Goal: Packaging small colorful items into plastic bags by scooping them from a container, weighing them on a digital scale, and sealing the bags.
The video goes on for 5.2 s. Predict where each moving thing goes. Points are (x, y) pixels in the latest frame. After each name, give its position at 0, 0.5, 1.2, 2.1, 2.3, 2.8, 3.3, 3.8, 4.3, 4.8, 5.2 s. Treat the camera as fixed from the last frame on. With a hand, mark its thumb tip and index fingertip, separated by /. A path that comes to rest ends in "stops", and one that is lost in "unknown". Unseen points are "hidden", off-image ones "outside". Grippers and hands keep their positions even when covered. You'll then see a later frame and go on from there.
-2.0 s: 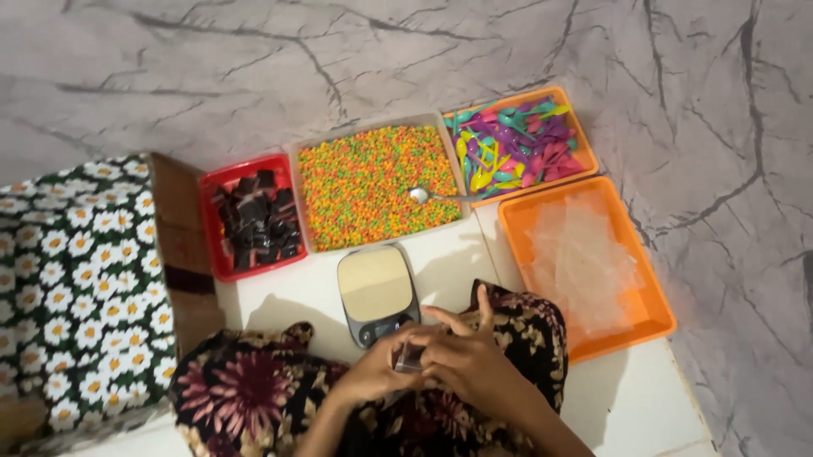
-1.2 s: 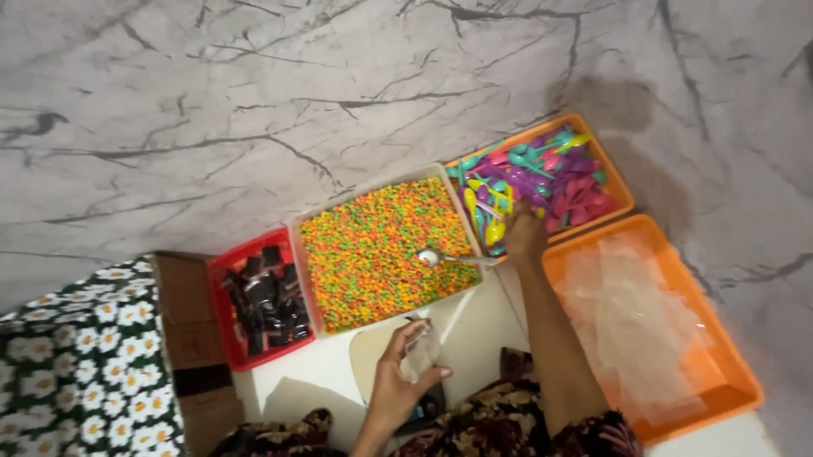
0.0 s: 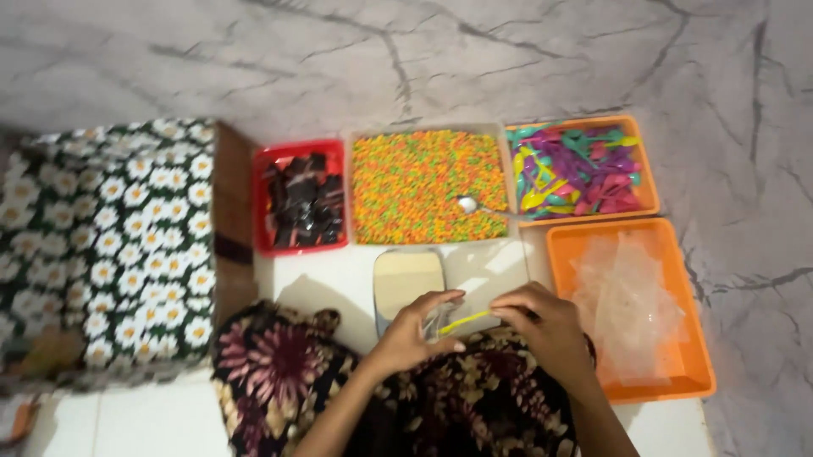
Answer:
clear plastic bag: (440, 322) (404, 345) (370, 296) (392, 203) (400, 193) (400, 187) (387, 201) (403, 190) (397, 181) (386, 197) (411, 178)
small yellow plastic spoon: (462, 322) (414, 312) (362, 301) (391, 209) (400, 195) (398, 192) hidden hidden hidden hidden hidden
metal spoon: (484, 209) (484, 209) (479, 208) (458, 172) (454, 167) (476, 158) (460, 209) (456, 171) (482, 160) (460, 197) (453, 165)
left hand: (459, 349)/(462, 294) (425, 367)/(432, 325) (389, 312)/(379, 275) (408, 223)/(389, 184) (411, 205)/(393, 170) (418, 201)/(398, 162) (406, 214)/(388, 182) (419, 202)/(401, 167) (417, 192)/(400, 159) (407, 211)/(385, 177) (426, 187)/(407, 154)
right hand: (499, 313)/(494, 308) (412, 344)/(410, 345) (515, 213)/(521, 203) (491, 162)/(496, 148) (486, 144)/(493, 129) (495, 145)/(500, 125) (478, 202)/(485, 189) (491, 147)/(502, 127) (498, 155)/(503, 135) (488, 189)/(498, 173) (479, 149)/(486, 126)

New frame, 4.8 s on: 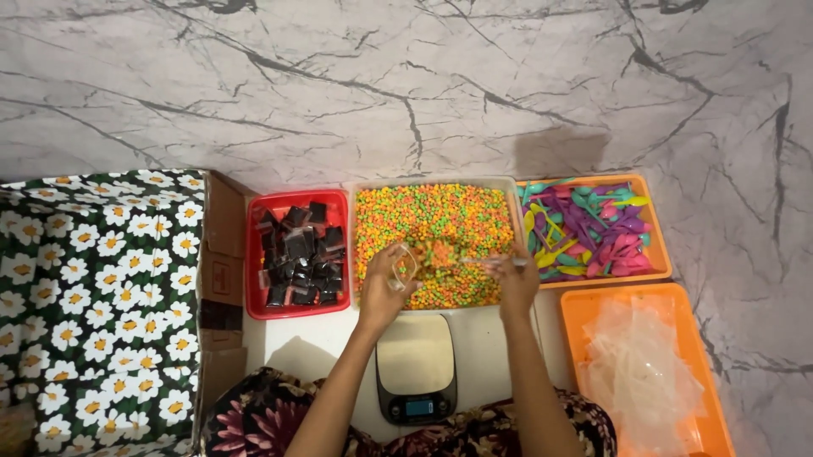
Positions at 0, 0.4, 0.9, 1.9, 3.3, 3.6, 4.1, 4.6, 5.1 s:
clear plastic bag: (403, 267) (432, 250) (420, 253) (411, 259) (427, 325) (433, 358) (446, 352) (426, 346) (426, 346)
small yellow plastic spoon: hidden hidden hidden hidden hidden hidden (424, 357) (402, 360) (402, 360)
metal spoon: (473, 260) (477, 239) (508, 237) (486, 261) (487, 276) stops
left hand: (424, 283)/(402, 244) (448, 261)/(428, 223) (440, 243)/(423, 211) (429, 273)/(413, 233) (419, 310)/(420, 289) (424, 340)/(428, 317) (351, 374)/(340, 353) (353, 373)/(343, 353) (351, 372)/(336, 357)
right hand: (506, 258)/(516, 241) (511, 231)/(519, 207) (539, 242)/(547, 224) (530, 263)/(537, 252) (493, 317)/(511, 285) (455, 352)/(462, 327) (482, 352)/(503, 333) (461, 355)/(474, 335) (477, 350)/(495, 336)

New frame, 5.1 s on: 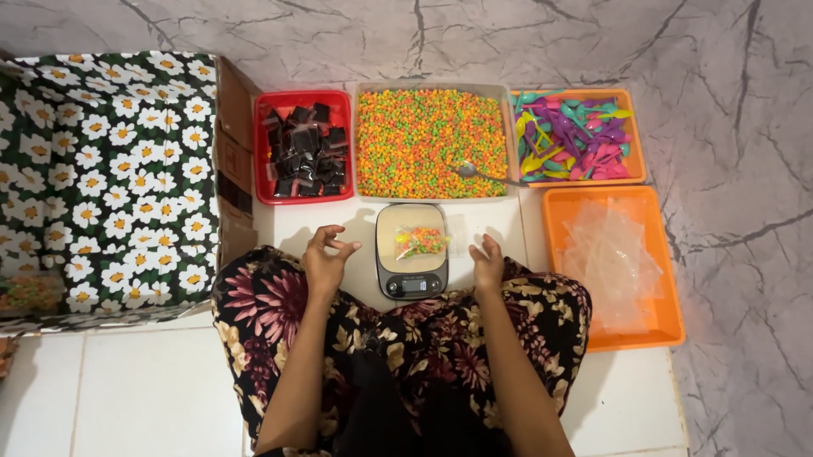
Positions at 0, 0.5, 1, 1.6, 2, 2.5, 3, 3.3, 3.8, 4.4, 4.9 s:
clear plastic bag: (423, 241) (423, 241) (423, 241) (419, 232) (395, 201) (351, 182) (341, 179) (346, 185) (342, 188) (413, 231) (433, 258)
small yellow plastic spoon: (405, 237) (405, 237) (405, 237) (395, 225) hidden hidden hidden hidden hidden hidden hidden
small dark sachet: hidden hidden hidden hidden hidden hidden hidden hidden (294, 147) (410, 225) (430, 257)
left hand: (359, 246)/(344, 232) (332, 229)/(340, 245) (327, 223)/(318, 218) (323, 213)/(315, 201) (261, 172)/(257, 160) (262, 167)/(255, 153) (263, 169)/(264, 167) (262, 167)/(255, 162) (278, 152)/(277, 150) (395, 225)/(395, 220) (424, 259)/(425, 257)
right hand: (471, 244)/(487, 234) (476, 244)/(491, 235) (477, 244)/(490, 236) (452, 241)/(456, 236) (423, 212)/(427, 206) (380, 189)/(383, 183) (363, 187)/(364, 181) (370, 190)/(372, 185) (360, 194)/(359, 188) (427, 242)/(428, 235) (449, 270)/(449, 264)

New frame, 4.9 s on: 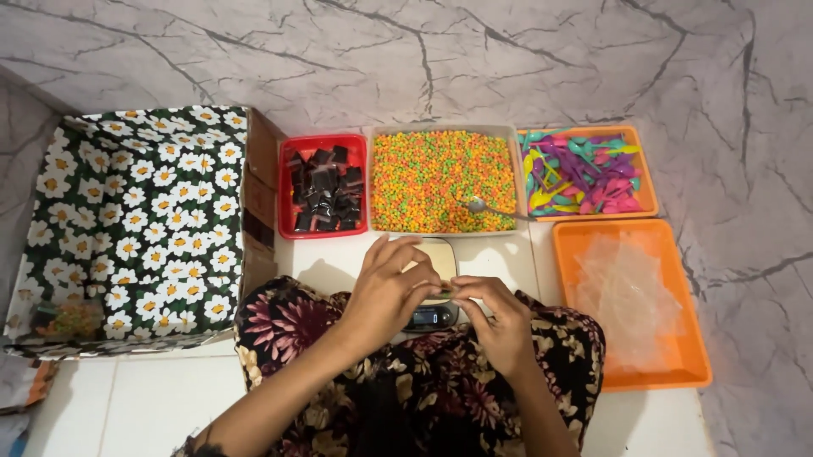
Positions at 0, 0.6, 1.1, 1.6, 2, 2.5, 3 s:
clear plastic bag: (443, 292) (435, 314) (439, 309) (440, 319) (438, 323) (433, 331) (437, 355)
small dark sachet: (440, 291) (432, 313) (435, 318) (439, 323) (437, 324) (434, 338) (444, 355)
left hand: (434, 293)/(435, 291) (429, 303)/(427, 300) (423, 316)/(436, 303) (432, 334)/(434, 320) (431, 326)/(427, 323) (435, 333)/(424, 299) (441, 350)/(429, 308)
right hand: (458, 303)/(457, 298) (446, 325)/(443, 320) (459, 315)/(456, 310) (459, 322)/(454, 319) (456, 328)/(454, 323) (453, 342)/(460, 327) (464, 349)/(478, 325)

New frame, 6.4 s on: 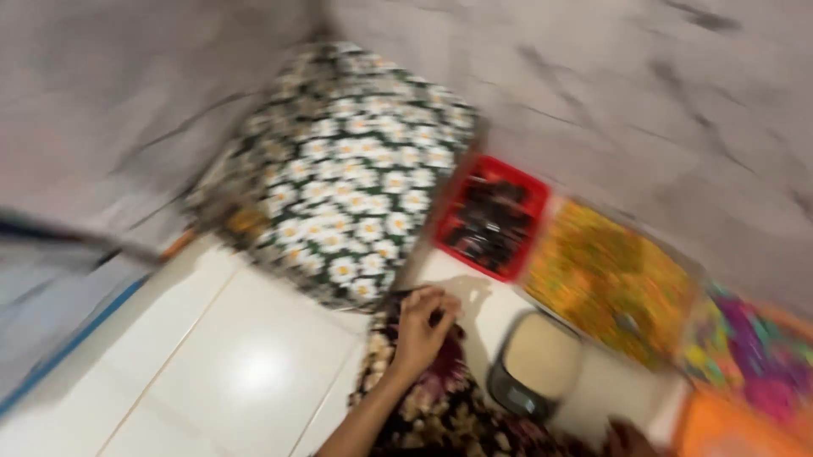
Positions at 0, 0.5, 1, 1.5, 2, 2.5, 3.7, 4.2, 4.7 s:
clear plastic bag: hidden hidden hidden outside outside outside outside outside (667, 420)
left hand: (457, 314)/(457, 309) (518, 346)/(510, 341) (494, 333)/(495, 323) (506, 339)/(509, 327) outside/(724, 399) outside/(691, 396) outside outside/(724, 456) (658, 454)/(677, 395)
right hand: (607, 430)/(610, 415) outside outside outside outside outside/(675, 451) outside outside (729, 454)/(728, 435)

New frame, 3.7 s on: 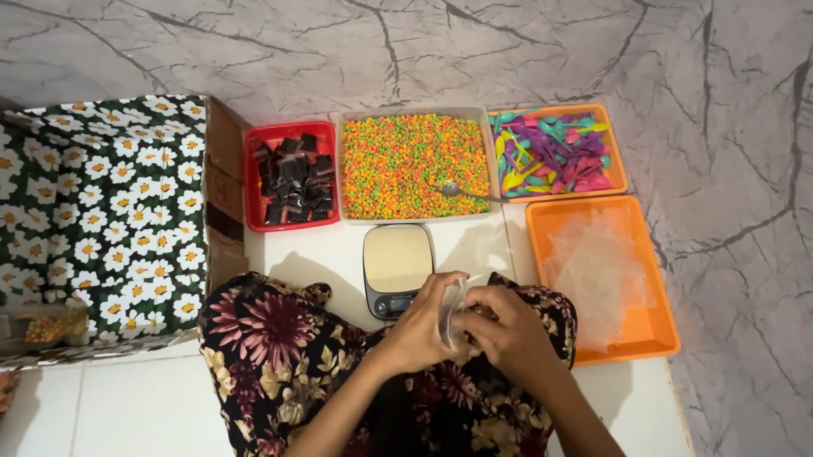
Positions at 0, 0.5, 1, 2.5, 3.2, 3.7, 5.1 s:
metal spoon: (465, 194) (465, 194) (465, 194) (465, 194) (465, 194) (465, 194) (436, 171)
clear plastic bag: (457, 311) (449, 317) (443, 266) (446, 234) (425, 288) (427, 268) (370, 195)
small purple plastic spoon: hidden hidden hidden (500, 215) (423, 293) (424, 271) (371, 195)
left hand: (465, 358)/(465, 274) (469, 361)/(464, 269) (450, 296)/(440, 243) (454, 257)/(449, 203) (433, 309)/(420, 244) (435, 286)/(424, 235) (396, 208)/(360, 167)
right hand: (469, 329)/(455, 320) (478, 329)/(465, 320) (493, 261)/(486, 248) (550, 226)/(551, 216) (441, 284)/(434, 277) (423, 268)/(428, 262) (442, 162)/(438, 159)

